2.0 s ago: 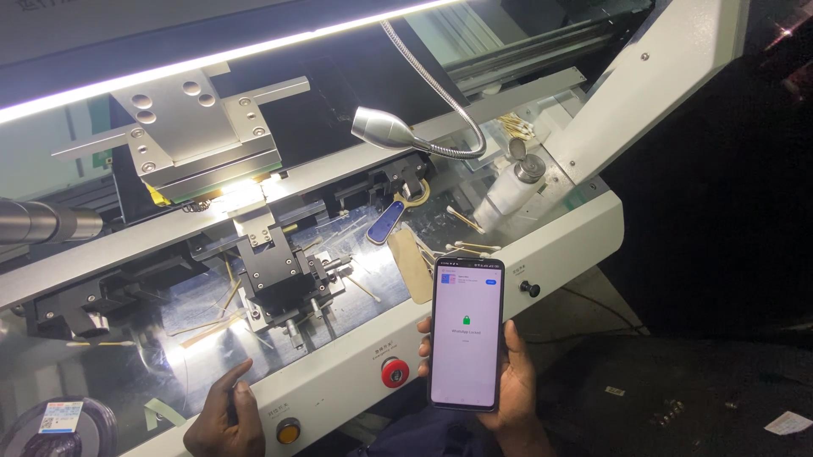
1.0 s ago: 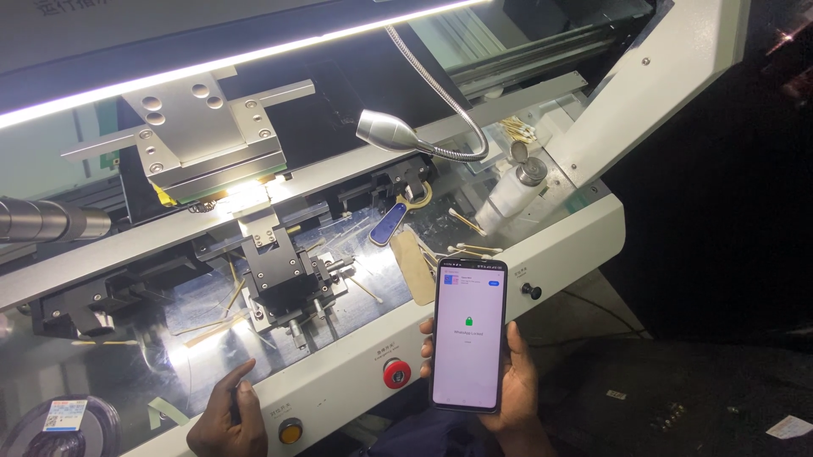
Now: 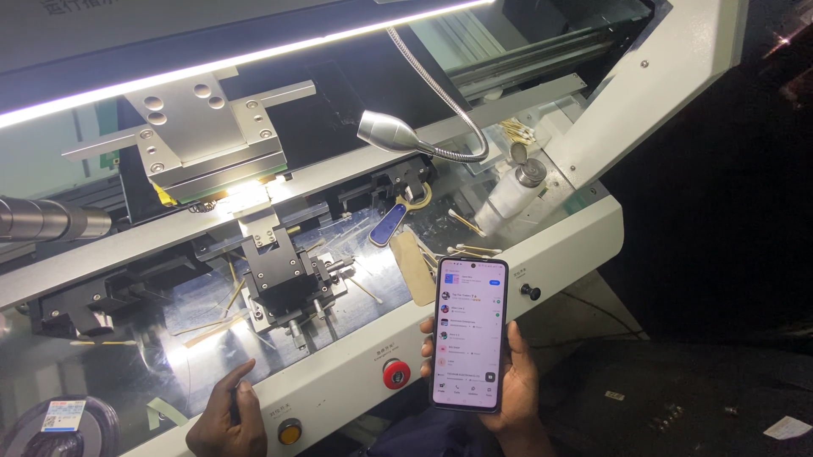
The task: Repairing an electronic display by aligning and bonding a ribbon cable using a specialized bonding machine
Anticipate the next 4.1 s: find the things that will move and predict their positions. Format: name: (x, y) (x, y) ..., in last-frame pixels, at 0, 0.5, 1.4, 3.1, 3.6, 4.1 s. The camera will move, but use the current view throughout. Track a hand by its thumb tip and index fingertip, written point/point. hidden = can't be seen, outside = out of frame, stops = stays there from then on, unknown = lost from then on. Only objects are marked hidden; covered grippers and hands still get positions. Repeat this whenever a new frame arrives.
black smartphone: (469, 335) (471, 334) (566, 234) (552, 220) (544, 220) (544, 220)
right hand: (515, 322)/(445, 298) (516, 322)/(446, 297) (596, 218)/(549, 212) (586, 207)/(583, 201) (557, 241)/(575, 221) (369, 302)/(374, 294)

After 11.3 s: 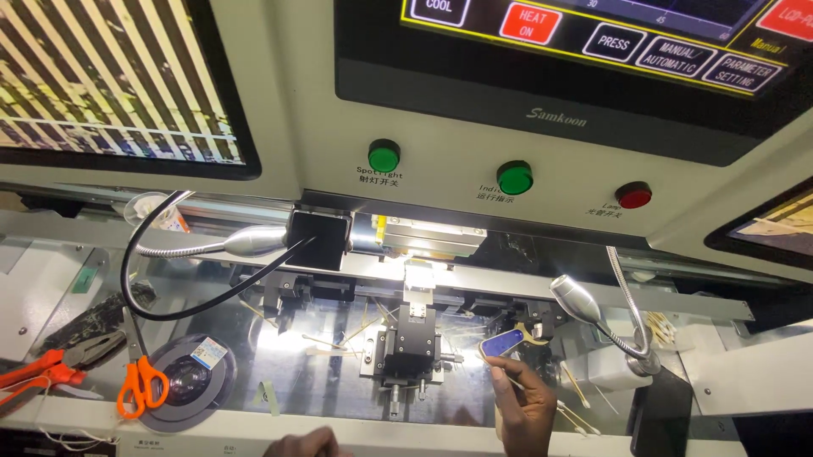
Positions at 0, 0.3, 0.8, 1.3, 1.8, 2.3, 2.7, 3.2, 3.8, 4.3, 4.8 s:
wooden cotton swab: (500, 371) (498, 389) (501, 397) (533, 402) (659, 388) (655, 370) (651, 373) (642, 374) (418, 264) (412, 259) (426, 261)
hinged metal clamp plate: (419, 284) (419, 284) (420, 285) (421, 287) (420, 308) (406, 377) (405, 396) (402, 416) stops
left hand: (349, 451)/outside (382, 319)/(399, 326) (400, 301)/(386, 326) (408, 300)/(381, 322) (404, 339)/(403, 343) (392, 373)/(394, 371) (382, 381)/(399, 374) (381, 387)/(398, 378) (317, 404)/(331, 395) stops
right hand: (495, 373)/(486, 366) (490, 390)/(482, 379) (496, 399)/(487, 390) (526, 398)/(517, 387) (662, 386)/(652, 374) (660, 376)/(654, 361) (658, 377)/(651, 365) (635, 365)/(626, 354) (424, 266)/(413, 262) (420, 265)/(412, 255) (439, 269)/(426, 262)

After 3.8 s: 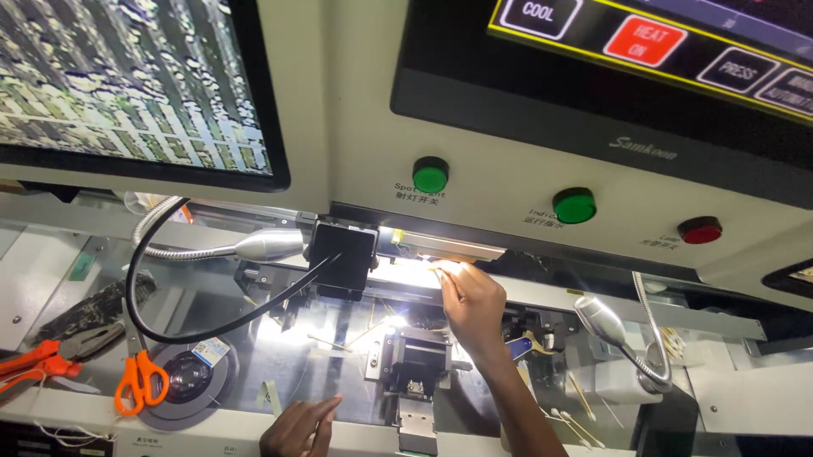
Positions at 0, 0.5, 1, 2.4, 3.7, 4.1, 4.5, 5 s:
wooden cotton swab: (437, 270) (430, 265) (444, 267) (443, 268) (447, 268) (444, 266) (530, 328) (669, 391)
right hand: (443, 273)/(432, 269) (438, 271)/(430, 260) (457, 276)/(444, 268) (453, 274)/(444, 267) (457, 276)/(445, 270) (453, 273)/(443, 264) (539, 335)/(532, 327) (680, 401)/(670, 389)

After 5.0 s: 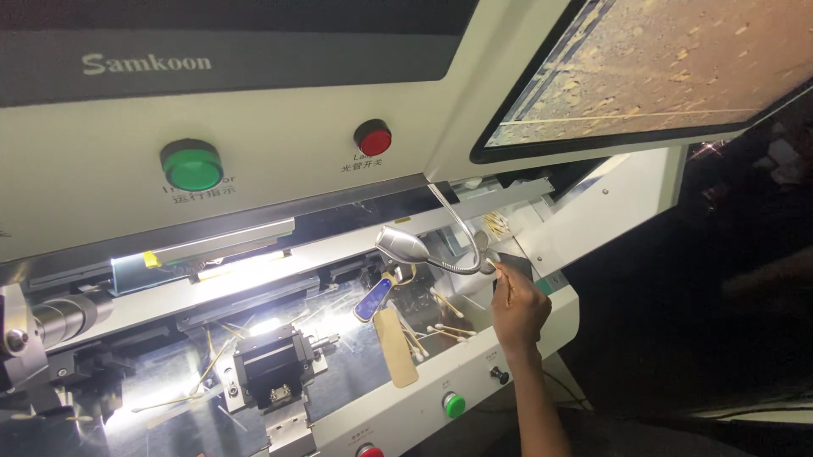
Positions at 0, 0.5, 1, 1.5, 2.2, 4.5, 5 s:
wooden cotton swab: (495, 267) (498, 284) (234, 270) (232, 263) (262, 255) (489, 266) (501, 274)
right hand: (504, 270)/(495, 264) (490, 275)/(484, 271) (245, 270)/(258, 285) (246, 266)/(234, 261) (278, 257)/(256, 256) (498, 274)/(489, 267) (501, 275)/(493, 269)

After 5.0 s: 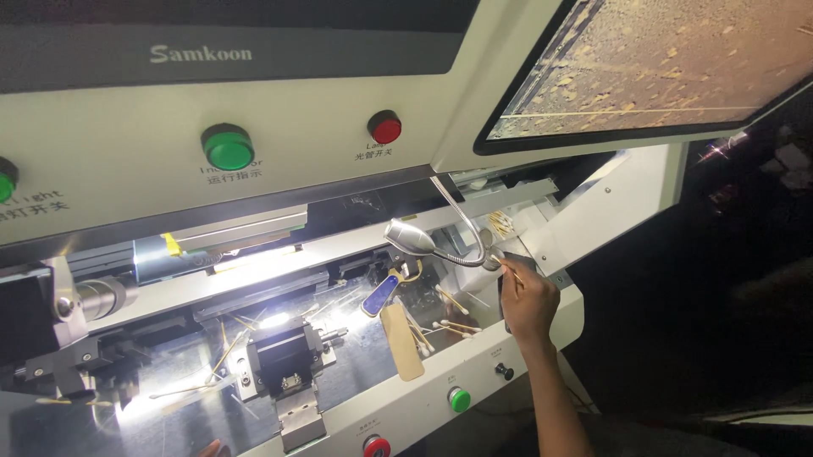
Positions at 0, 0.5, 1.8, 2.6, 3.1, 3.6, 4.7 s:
wooden cotton swab: (507, 269) (512, 277) (245, 254) (270, 249) (247, 253) (239, 257) (261, 251)
right hand: (508, 269)/(500, 264) (506, 267)/(499, 261) (261, 258)/(243, 255) (287, 255)/(270, 253) (262, 259)/(255, 256) (255, 262)/(237, 255) (284, 253)/(290, 269)

